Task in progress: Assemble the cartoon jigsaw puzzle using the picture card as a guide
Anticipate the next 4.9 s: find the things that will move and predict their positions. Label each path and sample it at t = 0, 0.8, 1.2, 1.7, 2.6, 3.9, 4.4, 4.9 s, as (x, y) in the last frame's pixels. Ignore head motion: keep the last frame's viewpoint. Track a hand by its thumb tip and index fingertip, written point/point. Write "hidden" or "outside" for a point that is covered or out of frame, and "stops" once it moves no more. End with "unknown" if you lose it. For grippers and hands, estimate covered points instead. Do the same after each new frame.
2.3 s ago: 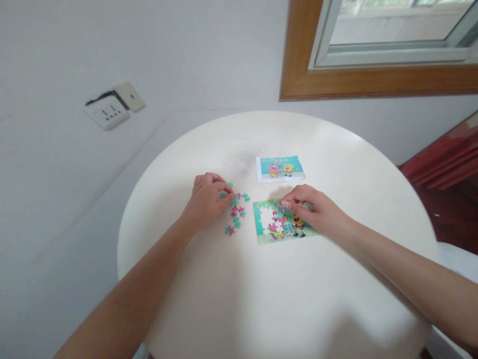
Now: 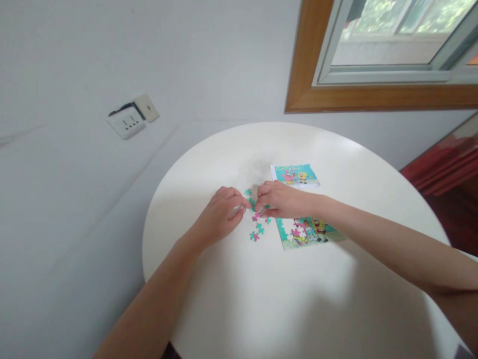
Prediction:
pink jigsaw piece: (255, 216) (256, 215) (259, 210) (304, 196) (297, 218) stops
left hand: (241, 210)/(248, 210) (251, 219)/(253, 214) (252, 212)/(253, 212) (289, 195)/(289, 198) (291, 233)/(293, 220) (293, 233)/(296, 223) stops
right hand: (262, 216)/(257, 215) (263, 215)/(258, 216) (265, 207)/(260, 208) (306, 189)/(304, 200) (300, 227)/(303, 227) (308, 227)/(303, 228) (309, 235)/(302, 230) (309, 232)/(303, 226)

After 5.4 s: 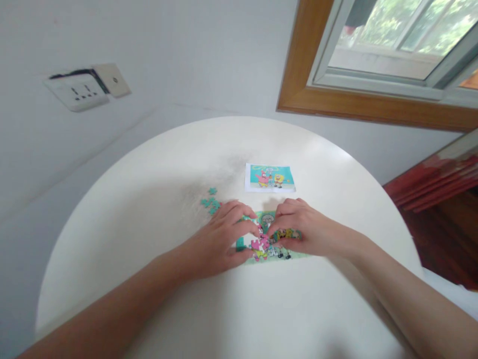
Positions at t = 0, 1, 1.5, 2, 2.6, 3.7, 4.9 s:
left hand: (250, 246)/(257, 238) (250, 247)/(258, 242) (251, 247)/(261, 248) (249, 244)/(261, 251) (245, 242)/(258, 251) (217, 199)/(225, 196) (222, 228)/(225, 224)
right hand: (276, 243)/(268, 240) (271, 248)/(266, 243) (281, 243)/(268, 249) (279, 245)/(266, 250) (285, 248)/(270, 258) (314, 183)/(303, 180) (314, 185)/(304, 183)

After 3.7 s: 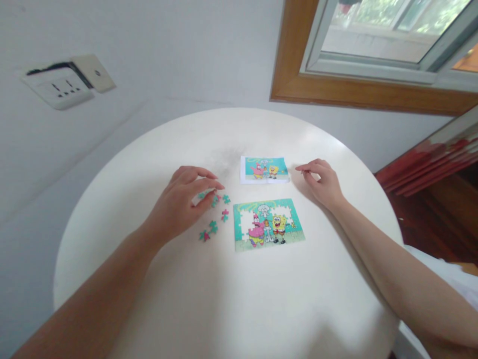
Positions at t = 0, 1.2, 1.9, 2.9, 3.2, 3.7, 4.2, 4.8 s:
left hand: (214, 192)/(221, 189) (220, 219)/(223, 215) (222, 221)/(220, 213) (212, 219)/(213, 219) (211, 219)/(213, 219) (208, 219)/(215, 219) (209, 220)/(212, 223) (201, 207)/(205, 210)
right hand: (307, 172)/(297, 171) (307, 175)/(297, 173) (306, 175)/(297, 173) (307, 174)/(297, 173) (252, 206)/(241, 204) (229, 216)/(226, 218) (224, 222)/(221, 225) (209, 241)/(206, 231)

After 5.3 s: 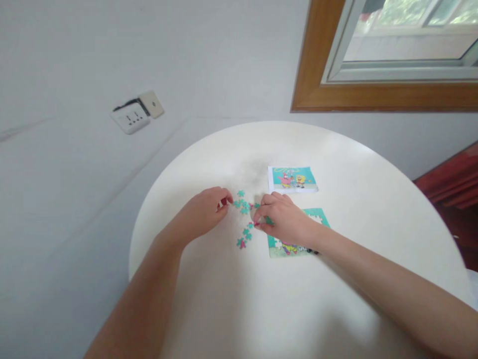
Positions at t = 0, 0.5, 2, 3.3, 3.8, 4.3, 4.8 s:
teal and pink jigsaw piece: (252, 206) (251, 206) (286, 221) stops
left hand: (226, 206)/(231, 206) (232, 209)/(240, 208) (276, 216)/(273, 218) (270, 214)/(267, 208) (254, 196)/(252, 193) (232, 193)/(237, 191) (247, 206)/(251, 202)
right hand: (258, 227)/(256, 225) (253, 207)/(249, 203) (299, 227)/(286, 226) (297, 226)/(285, 226) (299, 227)/(286, 226) (315, 209)/(301, 206) (316, 205)/(304, 204)

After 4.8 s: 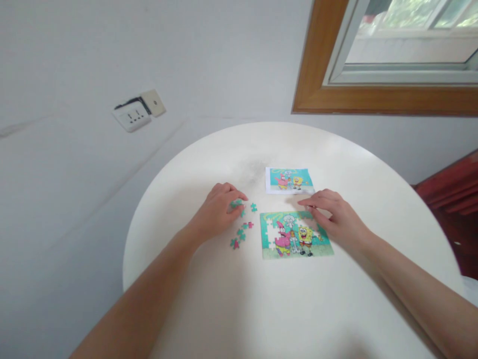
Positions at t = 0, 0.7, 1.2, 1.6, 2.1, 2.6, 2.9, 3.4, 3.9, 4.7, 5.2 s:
teal jigsaw piece: (254, 207) (254, 207) (254, 207) (254, 207) (254, 207) (290, 200) (293, 215) (295, 214) (292, 216) (280, 214) (281, 215)
left hand: (242, 207)/(246, 203) (251, 210)/(252, 205) (241, 199)/(246, 195) (241, 201)/(246, 196) (247, 207)/(247, 207) (256, 208)/(256, 211) (268, 221)/(267, 223) (259, 214)/(258, 217) (259, 212)/(258, 215) (273, 221)/(273, 225) (277, 225)/(277, 227)
right hand: (311, 208)/(299, 206) (309, 209)/(295, 207) (257, 209)/(254, 199) (257, 211)/(254, 205) (257, 210)/(252, 206) (298, 201)/(288, 203) (302, 216)/(291, 216) (304, 214)/(293, 214) (299, 218)/(288, 217) (285, 219)/(278, 226) (284, 219)/(283, 225)

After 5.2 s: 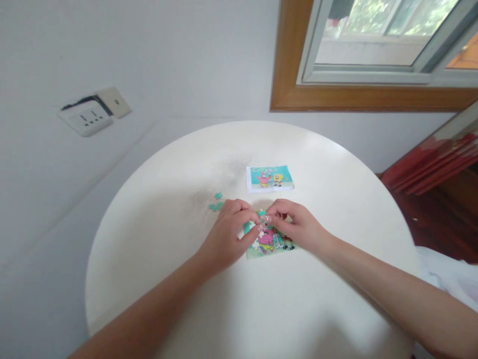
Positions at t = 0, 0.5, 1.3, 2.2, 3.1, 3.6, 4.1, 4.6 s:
teal jigsaw piece: (262, 214) (286, 210) (282, 215) (290, 211) stops
left hand: (259, 225)/(259, 227) (248, 215)/(251, 217) (255, 226)/(262, 224) stops
right hand: (265, 218)/(265, 225) (295, 210)/(296, 218) (285, 215)/(296, 224) (293, 212)/(304, 220) (291, 214)/(307, 221) (295, 212)/(305, 221) (295, 213)/(299, 220) (295, 214)/(298, 220)

